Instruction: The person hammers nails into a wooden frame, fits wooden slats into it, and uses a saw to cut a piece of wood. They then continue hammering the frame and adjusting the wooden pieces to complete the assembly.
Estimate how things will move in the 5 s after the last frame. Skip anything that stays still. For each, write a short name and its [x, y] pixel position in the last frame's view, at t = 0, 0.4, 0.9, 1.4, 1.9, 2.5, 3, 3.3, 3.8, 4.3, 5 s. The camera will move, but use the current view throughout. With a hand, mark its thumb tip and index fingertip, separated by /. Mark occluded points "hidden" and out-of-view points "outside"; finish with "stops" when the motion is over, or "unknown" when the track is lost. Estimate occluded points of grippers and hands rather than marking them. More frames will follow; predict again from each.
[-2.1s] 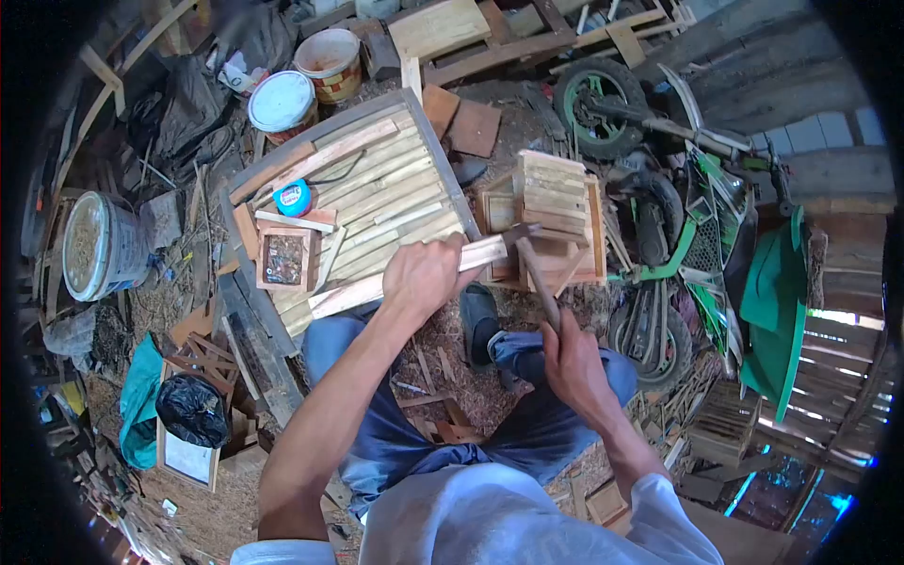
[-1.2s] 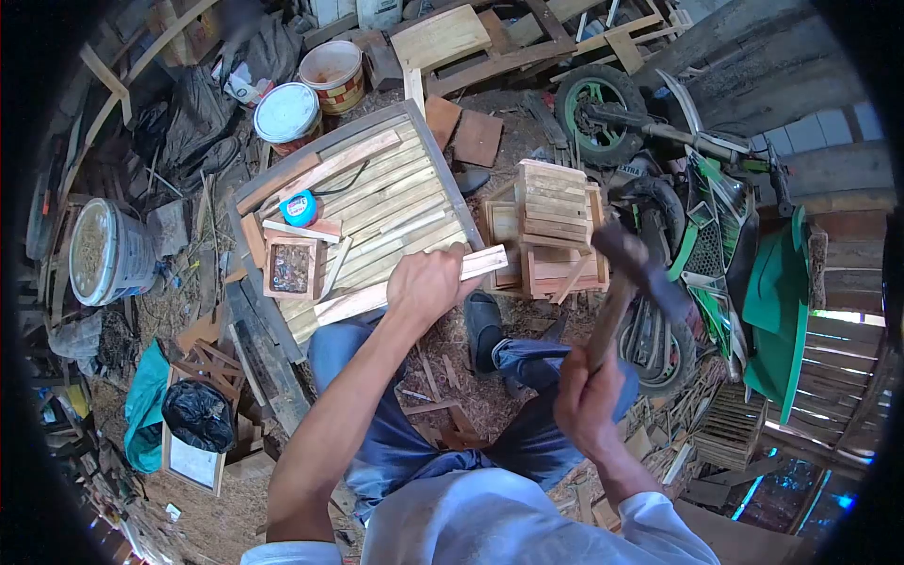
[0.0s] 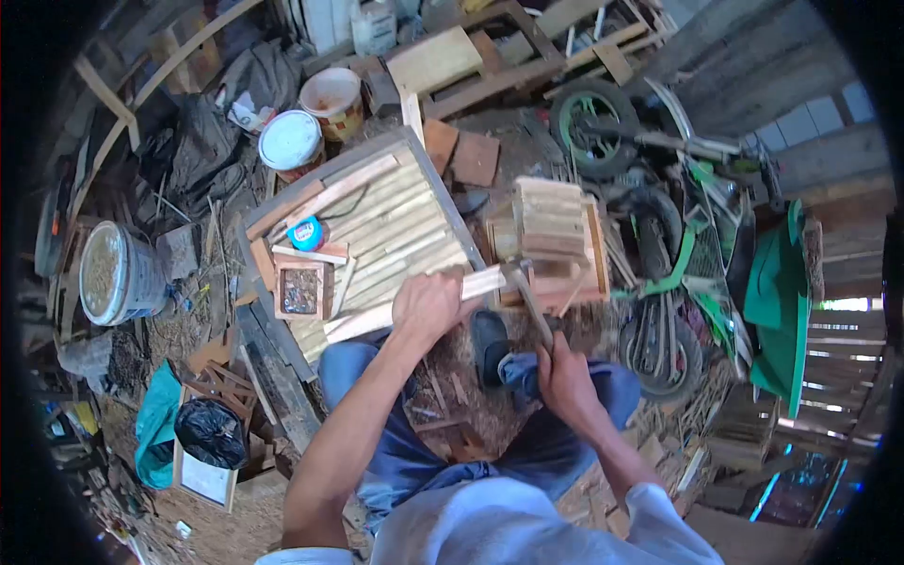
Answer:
claw hammer with wooden handle: [533, 305] [538, 306] [599, 328] [523, 311] [542, 300] [529, 315] [572, 308] [560, 327] [556, 303] [499, 326] [523, 308]
left hand: [480, 292]/[451, 281] [481, 298]/[452, 283] [480, 300]/[449, 291] [479, 300]/[452, 286] [477, 293]/[452, 282] [479, 301]/[453, 288] [479, 303]/[453, 294] [480, 309]/[456, 289] [477, 288]/[477, 254] [477, 286]/[475, 247] [469, 280]/[463, 250]
right hand: [542, 351]/[551, 349] [544, 349]/[550, 346] [563, 367]/[573, 365] [537, 357]/[540, 352] [543, 355]/[552, 352] [533, 353]/[542, 353] [555, 360]/[563, 359] [552, 377]/[557, 382] [556, 347]/[554, 343] [524, 347]/[530, 327] [535, 342]/[540, 326]

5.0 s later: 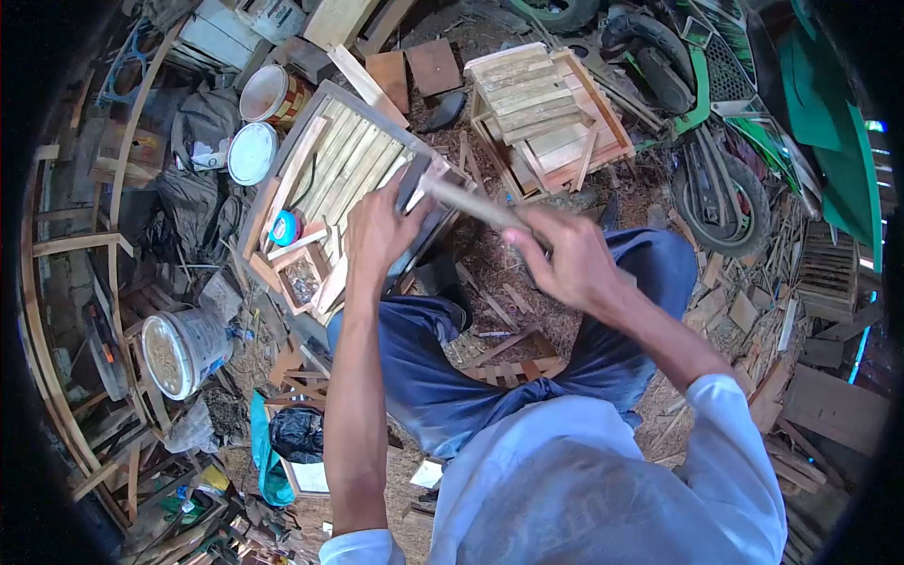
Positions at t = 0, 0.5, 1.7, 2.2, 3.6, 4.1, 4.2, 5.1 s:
claw hammer with wooden handle: [480, 208] [477, 193] [491, 150] [552, 167] [564, 161] [485, 191] [477, 174] [504, 144]
left hand: [427, 198]/[411, 169] [439, 198]/[412, 180] [437, 199]/[407, 203] [438, 201]/[407, 203] [437, 203]/[407, 206] stops
right hand: [510, 244]/[515, 221] [515, 229]/[527, 225] [508, 225]/[529, 223] [512, 234]/[526, 220] [504, 236]/[516, 230] [513, 237]/[530, 233] [507, 235]/[524, 232] [513, 234]/[534, 233]

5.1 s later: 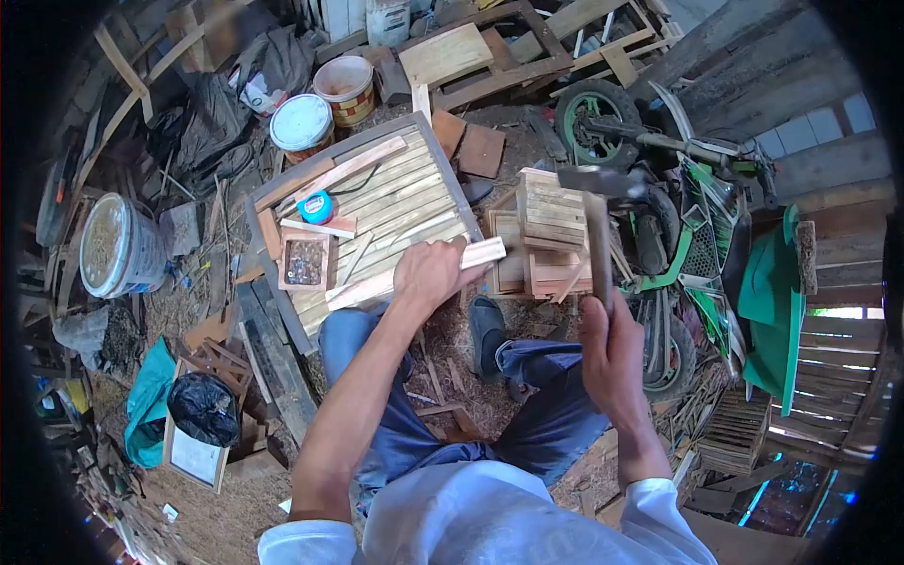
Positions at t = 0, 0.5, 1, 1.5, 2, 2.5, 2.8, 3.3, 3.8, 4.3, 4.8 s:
claw hammer with wooden handle: [599, 251] [549, 276] [531, 269] [593, 275] [508, 276] [510, 281] [506, 295] [522, 263] [579, 236] [520, 266] [552, 237]
left hand: [486, 267]/[452, 257] [482, 257]/[450, 249] [477, 260]/[449, 252] [479, 259]/[447, 251] [468, 260]/[443, 252] [469, 258]/[442, 249] [468, 255]/[443, 247] [480, 257]/[447, 251] stops
right hand: [584, 302]/[586, 308] [533, 311]/[539, 311] [533, 312]/[536, 313] [557, 319]/[559, 317] [532, 307]/[536, 301] [541, 312]/[549, 309] [539, 316]/[545, 310] [534, 300]/[541, 302] [562, 293]/[566, 293] [540, 304]/[543, 299] [552, 288]/[555, 290]

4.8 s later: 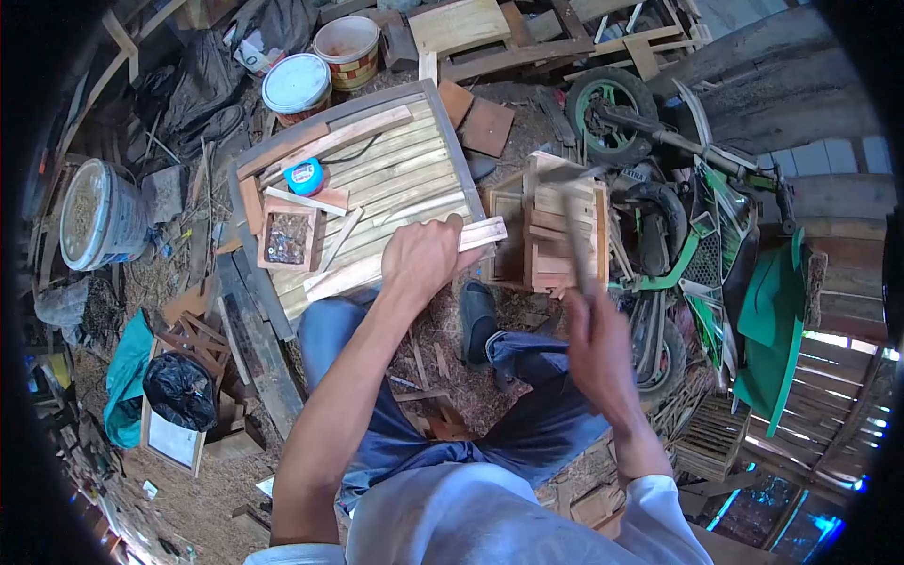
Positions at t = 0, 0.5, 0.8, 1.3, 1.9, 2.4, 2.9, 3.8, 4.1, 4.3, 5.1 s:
claw hammer with wooden handle: [578, 240] [612, 257] [648, 252] [529, 267] [645, 261] [512, 270] [567, 243] [530, 260] [514, 271] [588, 239] [629, 279]
right hand: [572, 299]/[574, 300] [571, 306]/[567, 305] [588, 304]/[586, 304] [533, 309]/[541, 313] [576, 306]/[574, 301] [530, 317]/[533, 316] [560, 305]/[564, 304] [545, 310]/[548, 311] [527, 317]/[533, 313] [587, 295]/[587, 305] [612, 342]/[605, 340]

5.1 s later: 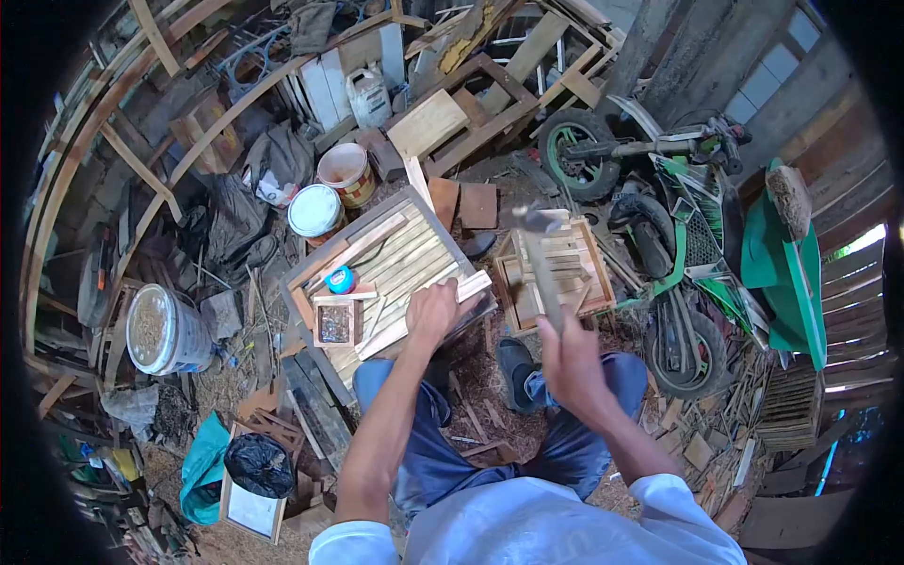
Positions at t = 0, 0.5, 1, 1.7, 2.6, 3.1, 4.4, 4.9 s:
claw hammer with wooden handle: [542, 275] [497, 300] [500, 288] [553, 336] [493, 344] [482, 256] [427, 316] [417, 324]
three-sided wooden frame: [425, 315] [426, 317] [423, 316] [385, 328] [349, 281] [356, 266] [353, 325] [291, 327]
left hand: [481, 298]/[450, 294] [476, 302]/[448, 300] [473, 307]/[451, 293] [477, 325]/[471, 291] [266, 338]/[299, 340] [283, 325]/[310, 335] [315, 379]/[320, 373] [273, 378]/[282, 376]
right hand: [542, 321]/[548, 325] [516, 329]/[523, 328] [521, 320]/[531, 327] [501, 336]/[529, 286] [468, 290]/[483, 278] [447, 257]/[456, 258] [423, 314]/[426, 297] [435, 309]/[444, 295]

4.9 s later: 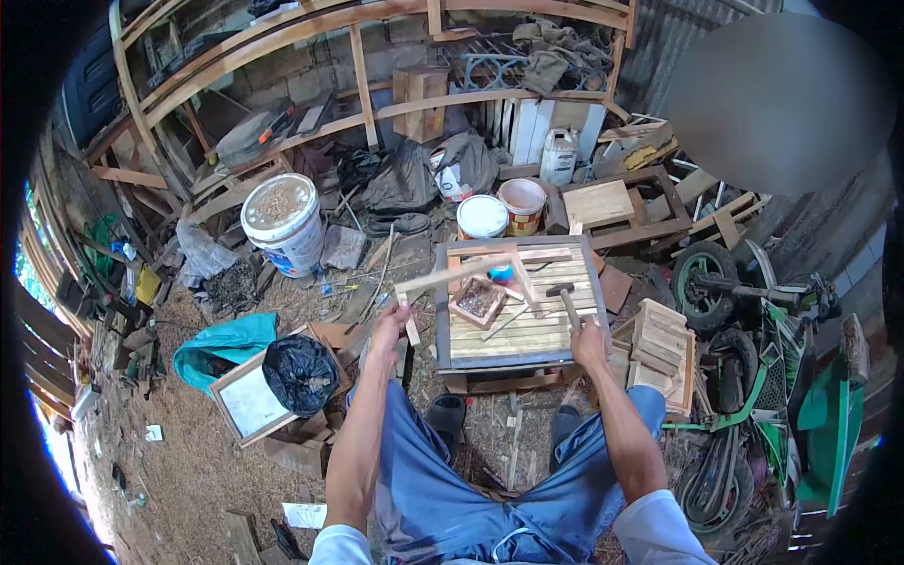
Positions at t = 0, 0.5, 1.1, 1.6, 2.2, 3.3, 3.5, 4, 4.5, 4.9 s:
claw hammer with wooden handle: [573, 319] [567, 389] stops
three-sided wooden frame: [455, 271] [442, 220] [433, 204] [476, 227] [512, 258] [512, 257] [515, 260] [516, 260] [520, 252] [531, 262]
long pale wooden slat: [534, 256] [514, 255] [539, 241] [574, 284] [571, 295] [562, 294] [569, 294] [571, 288] [566, 295] [563, 291]
left hand: [408, 300]/[414, 305] [407, 265]/[409, 264] [406, 262]/[408, 259] [446, 295]/[447, 289] [476, 319]/[476, 313] [471, 317]/[479, 314] [474, 317]/[484, 317] [475, 317]/[485, 316] [483, 318]/[475, 304] [489, 323]/[480, 307]
right hand: [574, 329]/[583, 323] [550, 266]/[541, 251] [561, 254]/[560, 239] [561, 312]/[562, 303] [552, 316]/[556, 303] [539, 314]/[570, 291] [540, 314]/[576, 294] [542, 312]/[580, 289] [543, 309]/[571, 287] [547, 303]/[568, 290]

